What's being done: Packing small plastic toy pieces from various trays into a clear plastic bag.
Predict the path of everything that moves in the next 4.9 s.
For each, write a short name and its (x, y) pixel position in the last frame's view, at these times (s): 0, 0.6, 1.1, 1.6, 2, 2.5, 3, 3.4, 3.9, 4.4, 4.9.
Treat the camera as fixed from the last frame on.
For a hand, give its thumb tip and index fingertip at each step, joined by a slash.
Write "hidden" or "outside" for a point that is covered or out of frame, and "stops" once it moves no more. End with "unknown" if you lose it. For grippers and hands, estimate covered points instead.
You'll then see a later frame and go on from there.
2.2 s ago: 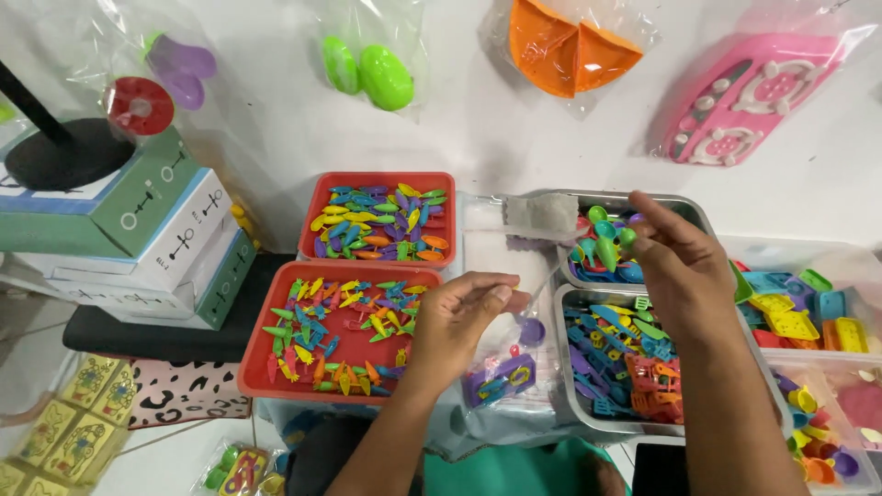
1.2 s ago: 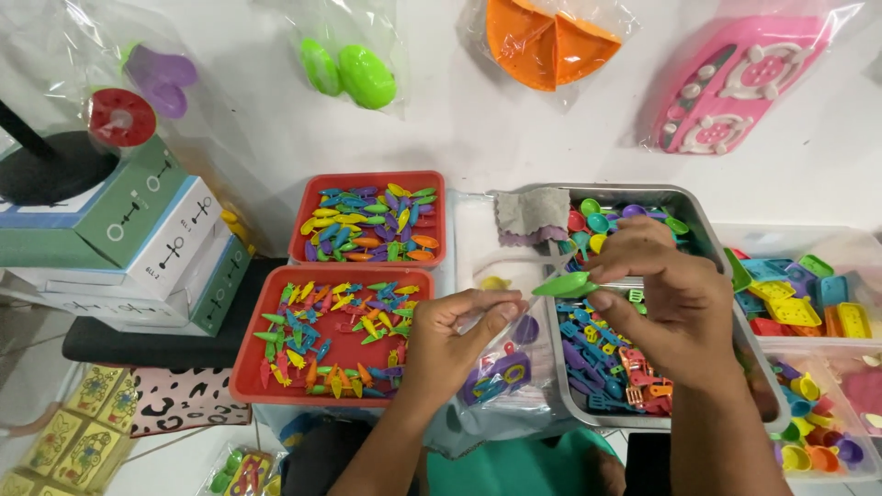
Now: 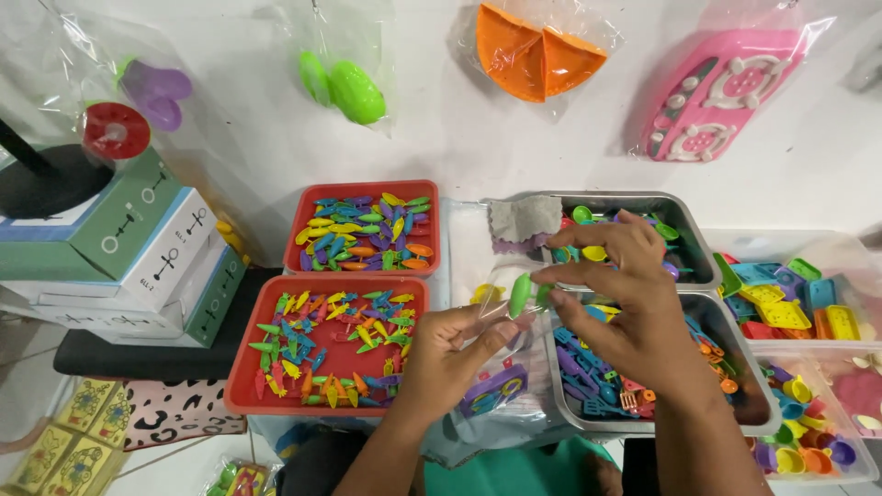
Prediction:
clear plastic bag: (502, 331) (494, 305) (509, 286) (587, 249) (571, 242) (563, 229) (548, 241) (534, 248) (537, 252) (534, 255) (506, 249)
pair of green toy vegetables: (528, 295) (511, 278) (537, 293) (579, 284) (537, 318) (542, 324) (540, 328) (535, 332) (526, 336) stops
small purple toy stove: (495, 389) (488, 390) (511, 363) (530, 363) (521, 351) (517, 350) (517, 347) (515, 346) (510, 338) (504, 336) (511, 338)
left hand: (507, 334)/(515, 311) (485, 301)/(494, 284) (503, 357)/(483, 251) (534, 384)/(535, 345) (526, 371)/(521, 337) (529, 373)/(525, 329) (509, 324)/(524, 321) (497, 311)/(516, 319) (495, 307)/(515, 313) (498, 302)/(514, 308) (500, 305)/(513, 282)
right hand: (549, 306)/(537, 285) (525, 317)/(518, 290) (520, 335)/(520, 313) (601, 282)/(589, 242) (567, 313)/(551, 277) (554, 301)/(546, 286) (553, 309)/(550, 286) (550, 304)/(545, 277) (533, 316)/(535, 273) (525, 326)/(527, 295) (532, 298)/(522, 295)

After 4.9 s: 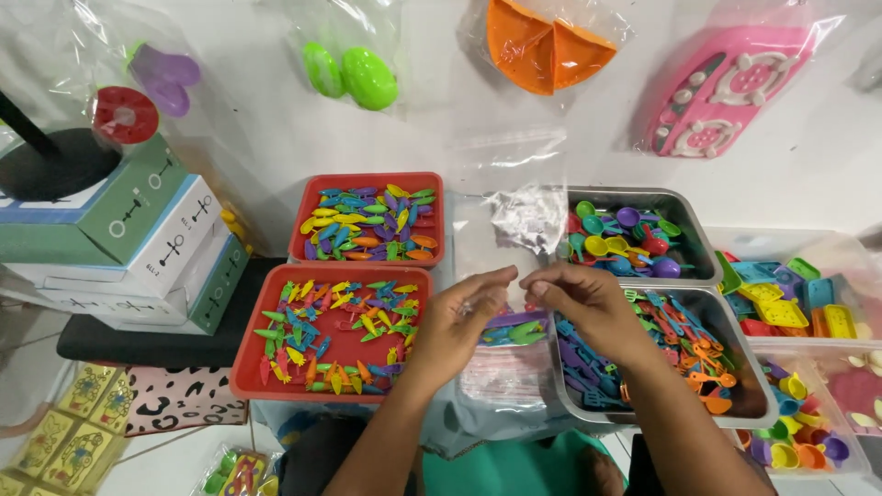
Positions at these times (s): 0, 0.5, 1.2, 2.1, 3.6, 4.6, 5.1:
clear plastic bag: (510, 241) (495, 299) (498, 303) (494, 330) (512, 356) (516, 337) (518, 336)
pair of green toy vegetables: (525, 332) (507, 385) (511, 369) (514, 407) (521, 426) (531, 412) (535, 412)
small purple toy stove: (513, 329) (491, 381) (497, 373) (497, 402) (505, 417) (516, 407) (521, 406)
yellow toy pot: (491, 285) (491, 285) hidden (545, 398) (545, 300) (520, 297) (526, 294)
left hand: (504, 296)/(516, 274) (472, 274)/(483, 255) (482, 282)/(469, 232) (490, 288)/(505, 271) (534, 328)/(535, 305) (512, 294)/(516, 277) (513, 293)/(517, 276)
right hand: (535, 290)/(524, 287) (509, 382)/(495, 349) (503, 278)/(504, 268) (531, 391)/(520, 390) (553, 301)/(553, 291) unknown

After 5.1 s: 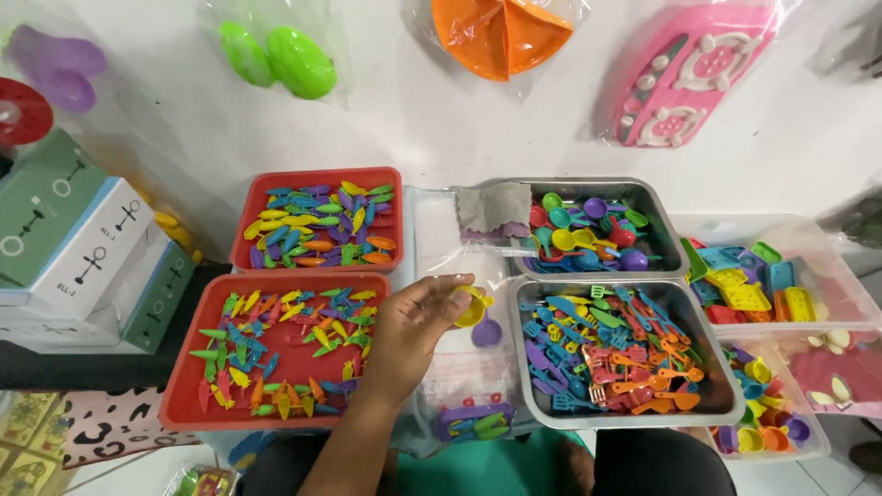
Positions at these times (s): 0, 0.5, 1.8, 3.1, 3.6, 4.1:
clear plastic bag: (471, 344) (464, 342) (503, 288) (465, 253) (538, 268) (583, 306)
pair of green toy vegetables: (491, 426) (484, 425) (488, 385) (457, 345) (478, 363) (494, 378)
small purple toy stove: (475, 420) (468, 420) (466, 383) (451, 336) (471, 353) (488, 364)
yellow toy pot: (469, 306) (457, 299) (477, 326) (428, 317) (457, 333) (484, 348)
purple toy frying pan: (485, 331) (485, 331) hidden (520, 293) (653, 251) (635, 264)
left hand: (464, 299)/(470, 279) (448, 289)/(458, 270) (473, 365)/(475, 282) (465, 330)/(466, 302) (483, 351)/(489, 326) (507, 370)/(511, 347)

